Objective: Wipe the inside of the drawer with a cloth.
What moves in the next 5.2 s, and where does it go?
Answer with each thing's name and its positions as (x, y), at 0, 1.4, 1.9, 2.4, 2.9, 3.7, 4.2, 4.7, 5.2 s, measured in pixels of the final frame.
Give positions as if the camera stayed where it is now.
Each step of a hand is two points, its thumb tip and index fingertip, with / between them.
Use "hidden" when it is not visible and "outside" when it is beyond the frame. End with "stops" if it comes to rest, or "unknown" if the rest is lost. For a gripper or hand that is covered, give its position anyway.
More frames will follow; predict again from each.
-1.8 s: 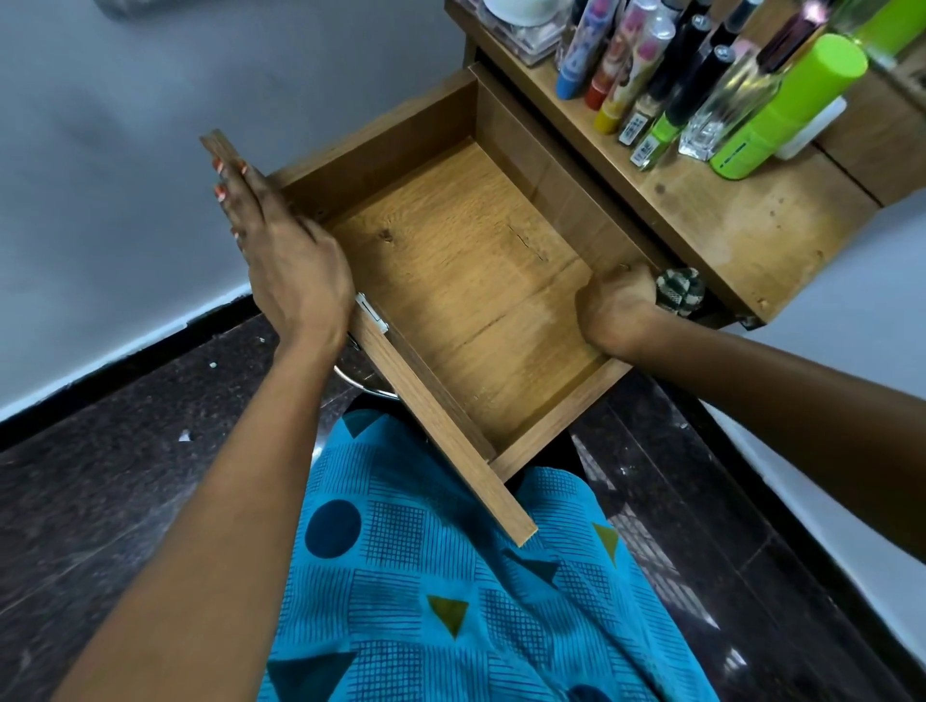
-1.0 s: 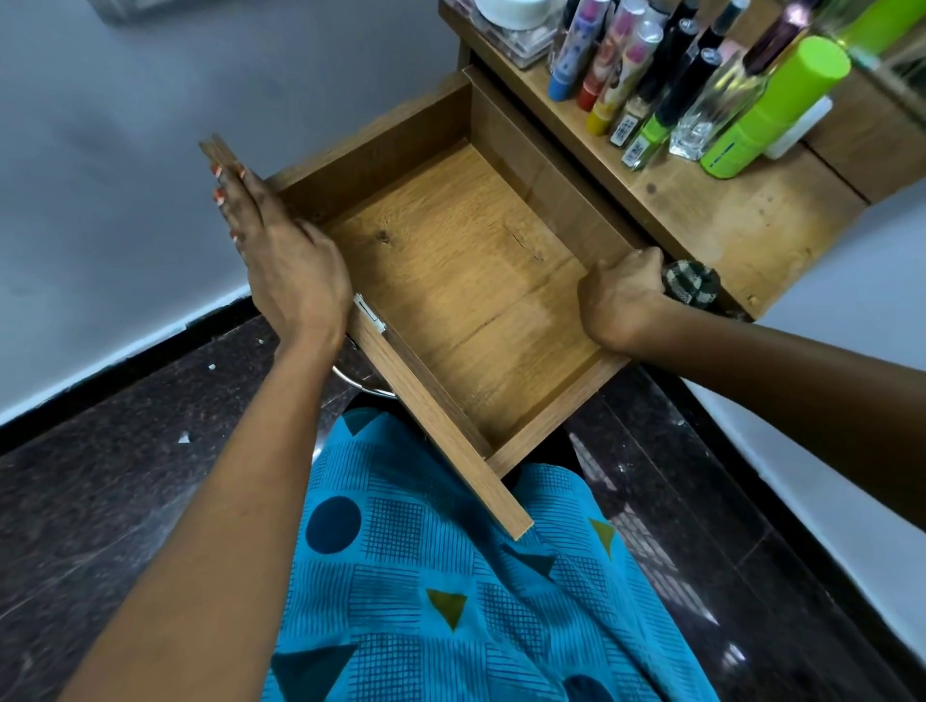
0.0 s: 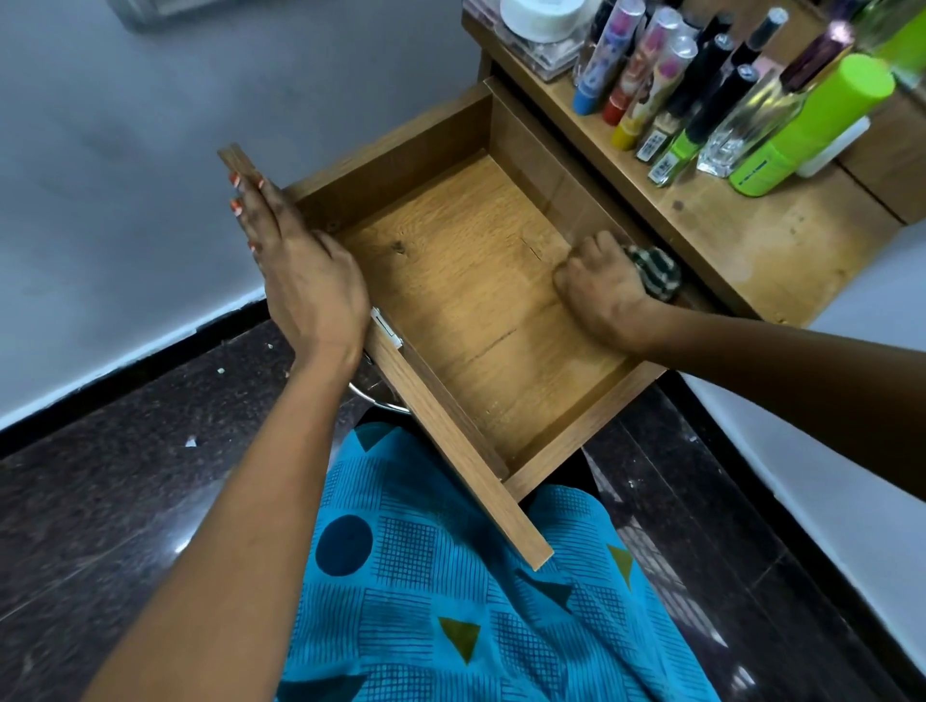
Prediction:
green checked cloth: (651, 272) (555, 161) (525, 117) (537, 126) (536, 161) (482, 174) (463, 156) (362, 209) (415, 173)
right hand: (577, 285)/(564, 261) (515, 193)/(491, 163) (500, 152)/(484, 105) (495, 148)/(480, 114) (486, 179)/(471, 141) (483, 172)/(466, 146) (469, 168)/(474, 127) (384, 226)/(359, 191) (420, 176)/(422, 145)

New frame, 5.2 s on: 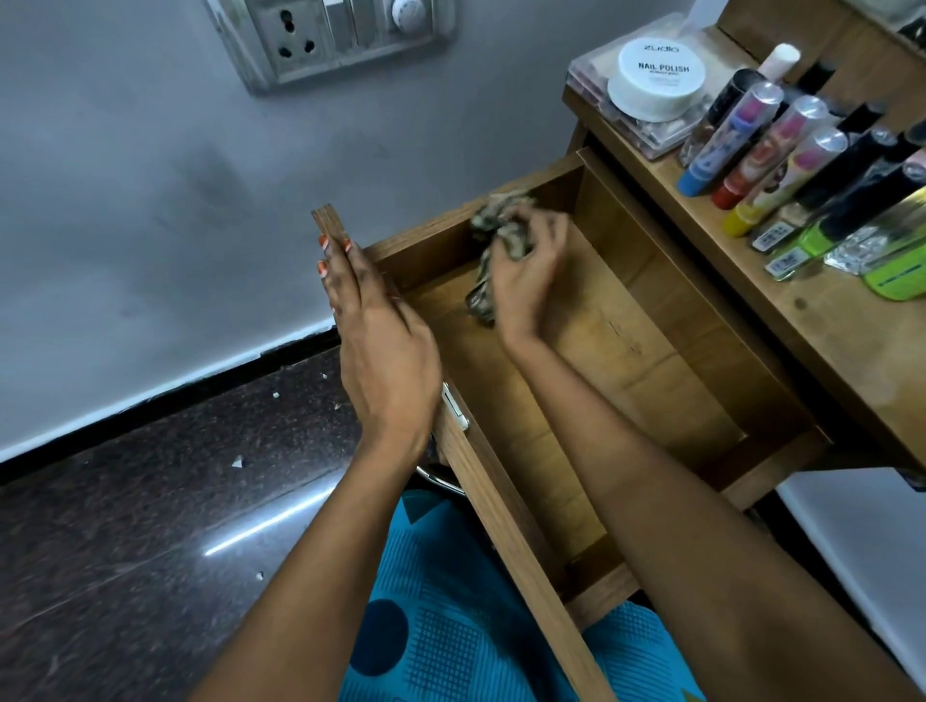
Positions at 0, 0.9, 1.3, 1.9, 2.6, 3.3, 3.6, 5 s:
green checked cloth: (498, 239) (435, 275) (422, 285) (422, 289) (424, 295) (491, 395) (458, 350) (589, 533)
right hand: (502, 243)/(508, 213) (448, 289)/(442, 267) (419, 282)/(417, 259) (416, 284)/(415, 262) (428, 304)/(423, 287) (468, 387)/(451, 363) (431, 338)/(423, 311) (544, 498)/(532, 480)

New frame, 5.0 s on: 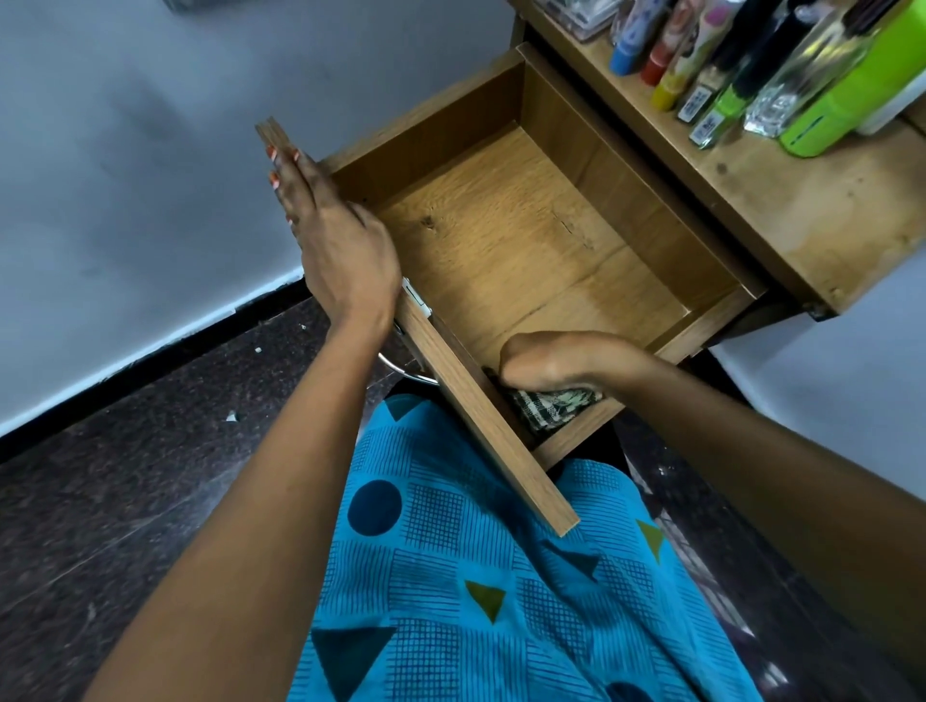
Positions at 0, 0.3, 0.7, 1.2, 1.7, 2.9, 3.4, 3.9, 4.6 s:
green checked cloth: (550, 402) (544, 400) (473, 322) (541, 402) (483, 337) (557, 415) (588, 383) (697, 294) (681, 262)
right hand: (507, 375)/(499, 368) (501, 385)/(487, 375) (477, 343)/(447, 318) (564, 405)/(510, 432) (514, 348)/(460, 357) (584, 455)/(543, 423) (598, 431)/(582, 382) (697, 325)/(716, 278) (693, 262)/(688, 207)

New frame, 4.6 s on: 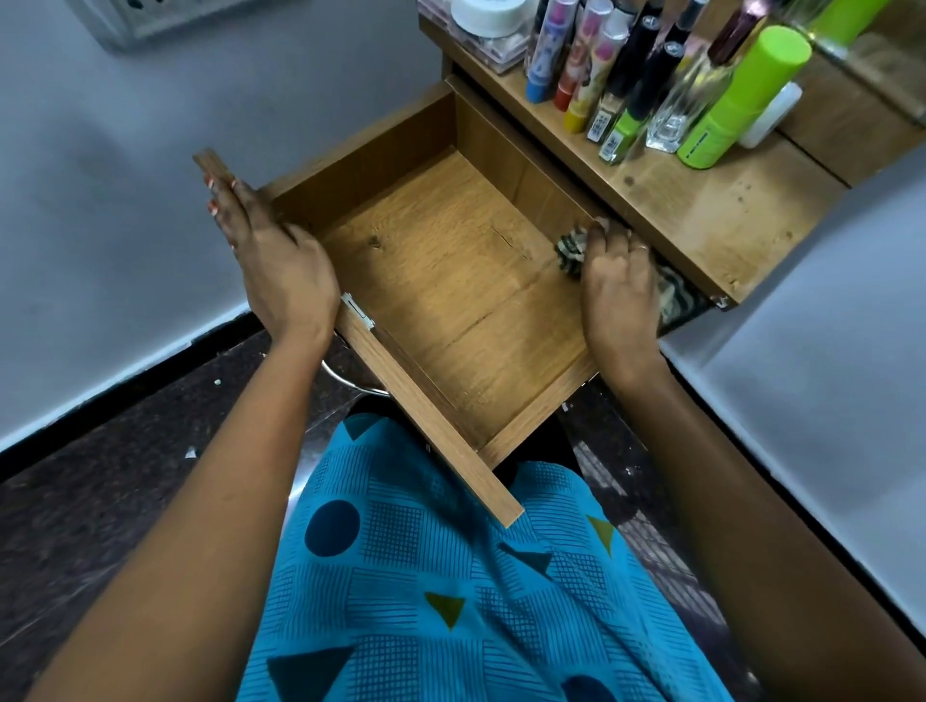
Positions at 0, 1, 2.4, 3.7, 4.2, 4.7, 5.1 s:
green checked cloth: (608, 268) (465, 124) (428, 102) (283, 191) (307, 217) (314, 225) (384, 297)
right hand: (618, 267)/(609, 217) (485, 115)/(481, 96) (442, 104)/(442, 58) (329, 219)/(286, 202) (356, 248)/(308, 222) (365, 253)/(309, 242) (416, 300)/(359, 287)

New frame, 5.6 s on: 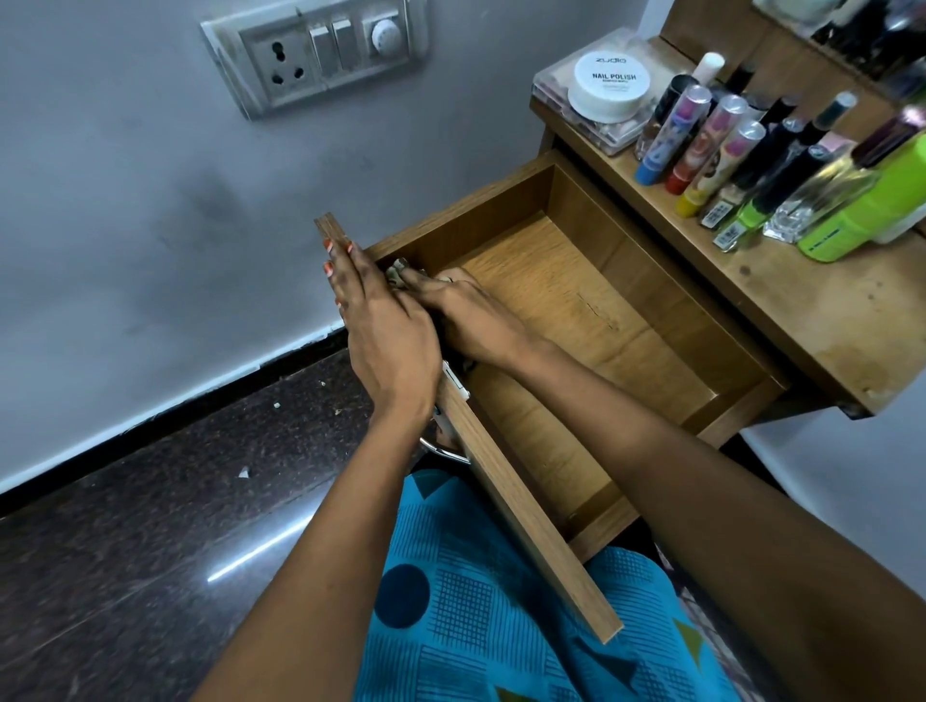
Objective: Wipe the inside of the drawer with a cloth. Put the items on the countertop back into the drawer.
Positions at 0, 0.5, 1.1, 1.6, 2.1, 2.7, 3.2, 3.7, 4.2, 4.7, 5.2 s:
green checked cloth: (412, 287) (472, 375) (523, 443) (534, 452) (573, 497) (626, 414) (676, 458) (744, 472) (906, 429) outside outside
left hand: (386, 282)/(339, 234) (388, 282)/(341, 236) (386, 286)/(339, 238) (386, 286)/(339, 238) (387, 285)/(341, 238) (577, 334)/(565, 311) (628, 395)/(632, 363) (699, 404)/(691, 401) (814, 403)/(775, 382) (901, 329)/(857, 276) (875, 318)/(836, 266)
right hand: (443, 309)/(390, 279) (505, 373)/(449, 352) (565, 458)/(508, 432) (567, 449)/(505, 443) (593, 502)/(544, 509) (609, 365)/(597, 315) (733, 326)/(723, 272) (736, 369)/(774, 359) (901, 370)/(893, 337) outside outside

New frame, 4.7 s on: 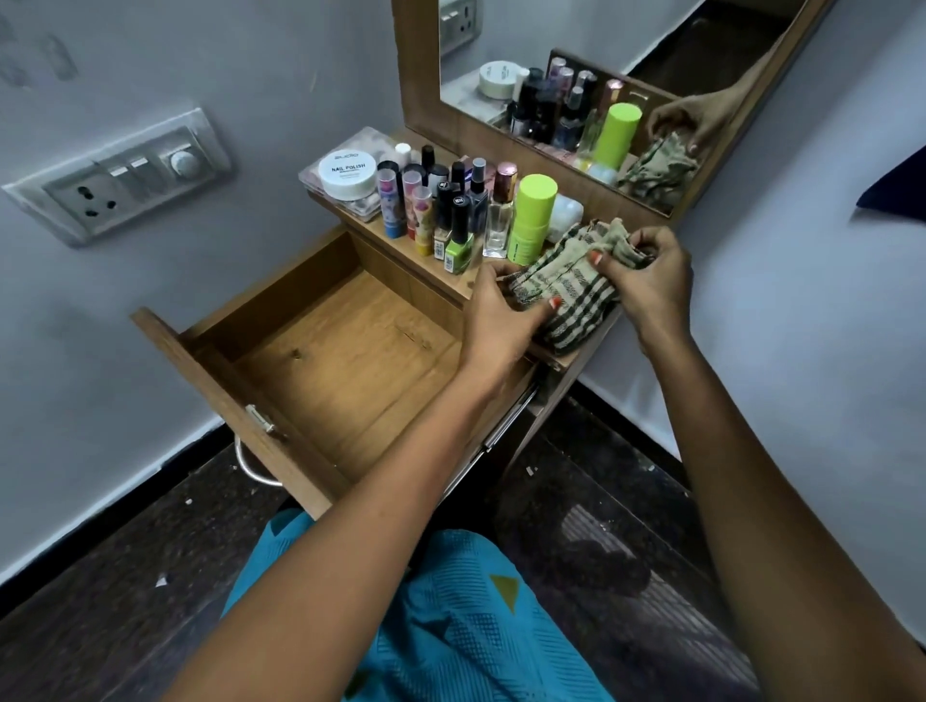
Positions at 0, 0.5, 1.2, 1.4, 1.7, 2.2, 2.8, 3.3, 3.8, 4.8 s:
lime green bottle: (531, 220) (531, 220) (530, 219) (530, 219) (531, 219) (547, 222) (473, 341) (467, 378) (493, 370) (499, 362)
clear perfume bottle with pink cap: (499, 213) (499, 213) (500, 218) (499, 221) (501, 219) (506, 218) (434, 336) (442, 363) (469, 357) (479, 349)
left hand: (552, 303)/(522, 273) (542, 299)/(517, 268) (510, 214)/(522, 161) (509, 215)/(518, 176) (505, 216)/(510, 189) (515, 227)/(512, 191) (439, 355)/(441, 310) (441, 371)/(451, 344) (460, 355)/(474, 336) (460, 353)/(465, 334)
right hand: (591, 253)/(625, 242) (590, 265)/(625, 242) (522, 212)/(556, 164) (522, 216)/(549, 170) (523, 218)/(547, 173) (525, 224)/(565, 169) (448, 352)/(481, 304) (448, 389)/(474, 350) (481, 376)/(513, 346) (481, 371)/(519, 349)

